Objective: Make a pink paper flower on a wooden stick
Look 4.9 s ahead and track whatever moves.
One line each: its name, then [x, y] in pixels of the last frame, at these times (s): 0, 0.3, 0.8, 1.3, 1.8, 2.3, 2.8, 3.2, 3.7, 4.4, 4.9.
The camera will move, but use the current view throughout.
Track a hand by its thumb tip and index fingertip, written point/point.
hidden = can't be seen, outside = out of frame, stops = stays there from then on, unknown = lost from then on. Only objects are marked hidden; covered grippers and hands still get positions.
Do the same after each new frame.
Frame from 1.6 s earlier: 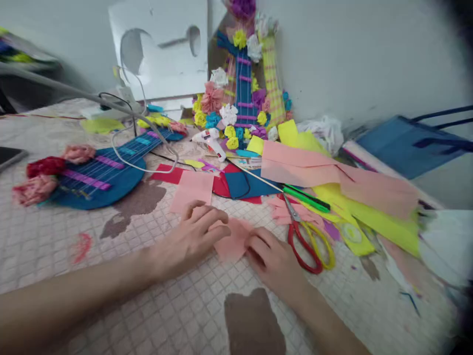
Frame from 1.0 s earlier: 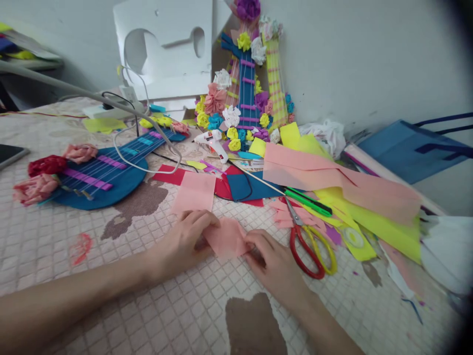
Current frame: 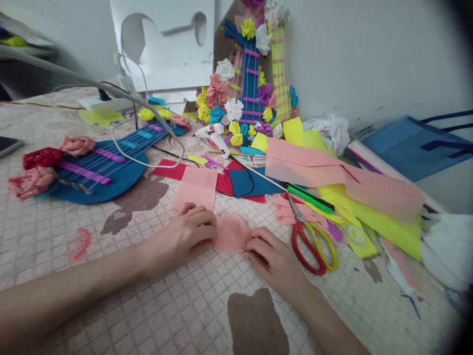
left hand: [211, 238]/[212, 246] [213, 240]/[217, 246] [218, 243]/[219, 245] [219, 236]/[216, 240] [220, 234]/[217, 238] [221, 236]/[218, 238] [220, 235]/[217, 238] [217, 232]/[223, 241] [217, 232]/[221, 234] [217, 233]/[217, 227] [219, 210]/[221, 212]
right hand: [250, 251]/[246, 255] [250, 253]/[245, 255] [251, 249]/[249, 255] [252, 245]/[249, 249] [250, 244]/[250, 249] [249, 245]/[249, 249] [249, 243]/[249, 247] [248, 243]/[243, 242] [253, 242]/[247, 242] [253, 246]/[249, 245] [265, 234]/[261, 233]

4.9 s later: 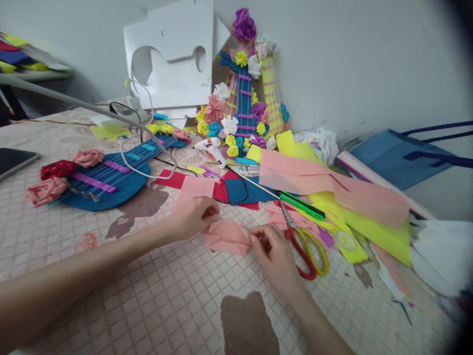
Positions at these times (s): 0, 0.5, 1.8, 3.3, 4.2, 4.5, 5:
left hand: [214, 217]/[216, 219] [218, 227]/[220, 227] [220, 220]/[226, 226] [214, 241]/[221, 245] [212, 241]/[215, 243] [209, 241]/[214, 238] [212, 238]/[213, 244]
right hand: [256, 239]/[253, 239] [248, 239]/[247, 242] [253, 248]/[242, 249] [246, 250]/[240, 252] stops

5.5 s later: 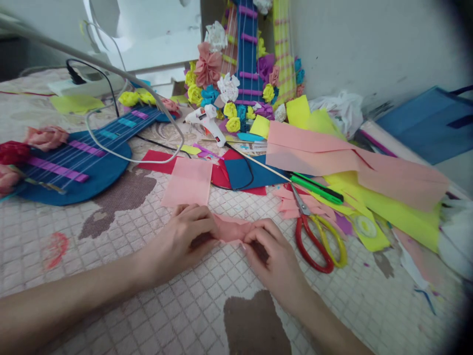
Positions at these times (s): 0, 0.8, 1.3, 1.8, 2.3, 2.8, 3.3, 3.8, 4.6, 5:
left hand: [214, 237]/[216, 241] [218, 233]/[215, 236] [217, 232]/[214, 236] [213, 229]/[217, 232] [212, 229]/[216, 228] [216, 230]/[225, 228] [216, 232]/[222, 225] [217, 234]/[216, 234] stops
right hand: [251, 245]/[247, 249] [249, 242]/[248, 247] [248, 241]/[248, 247] [252, 242]/[244, 240] [249, 244]/[241, 240] [244, 244]/[238, 231] [248, 240]/[244, 243] [249, 243]/[247, 245] stops

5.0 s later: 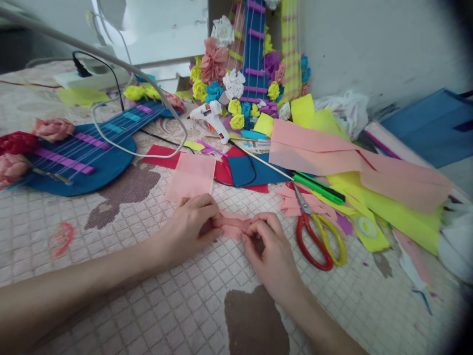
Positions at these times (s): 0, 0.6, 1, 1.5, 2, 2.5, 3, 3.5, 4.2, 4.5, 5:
left hand: [218, 227]/[216, 229] [213, 223]/[222, 229] [218, 221]/[228, 220] [220, 225]/[227, 224] [216, 230]/[217, 229] [216, 227]/[216, 230] [217, 226]/[215, 229] [219, 226]/[222, 229] [218, 226]/[228, 224] [217, 224]/[226, 230] [219, 228]/[222, 229]
right hand: [250, 235]/[249, 241] [253, 236]/[246, 220] [250, 239]/[237, 222] [251, 237]/[249, 239] [250, 238]/[247, 241] [249, 234]/[248, 239] [248, 233]/[248, 238] [248, 233]/[243, 234] [246, 242]/[239, 228] [250, 240]/[238, 231] [247, 239]/[239, 232]

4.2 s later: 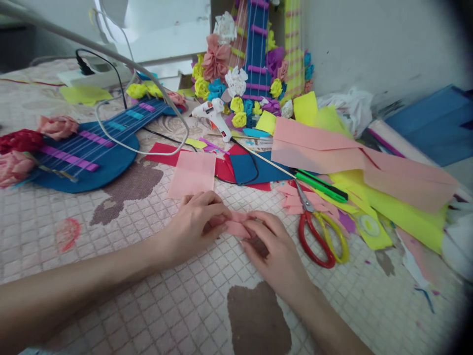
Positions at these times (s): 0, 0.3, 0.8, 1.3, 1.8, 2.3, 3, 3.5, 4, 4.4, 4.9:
left hand: [220, 223]/[230, 221] [220, 221]/[229, 227] [221, 225]/[224, 226] stops
right hand: [248, 239]/[241, 225] [252, 237]/[240, 228] [250, 236]/[241, 229] [246, 230]/[244, 224] [250, 229]/[247, 230] [250, 229]/[248, 233] [251, 231]/[245, 228] [252, 233]/[243, 229] [252, 236]/[244, 232] [253, 235]/[244, 233] [253, 231]/[244, 232]

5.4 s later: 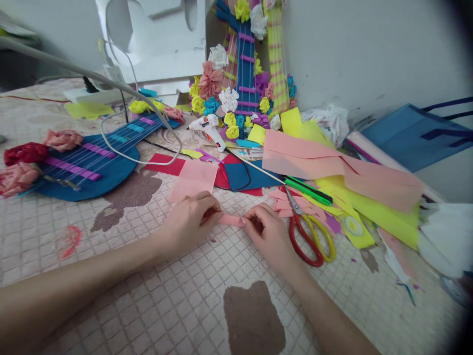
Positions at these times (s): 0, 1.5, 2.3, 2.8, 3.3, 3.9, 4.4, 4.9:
small pink crepe paper piece: [230, 220] [229, 220] [231, 229] [231, 229] [228, 227] [230, 229] stops
left hand: [216, 214]/[217, 219] [212, 213]/[215, 216] [227, 224]/[223, 231] [230, 227]/[227, 230] [231, 226]/[225, 225] [231, 229]/[225, 230] [229, 227]/[223, 230] [228, 228]/[226, 222]
right hand: [248, 220]/[249, 226] [246, 219]/[246, 223] [230, 239]/[236, 219] [233, 231]/[235, 236] [239, 229]/[239, 224] [236, 232]/[238, 234] [235, 229]/[240, 233] [239, 229]/[241, 229]

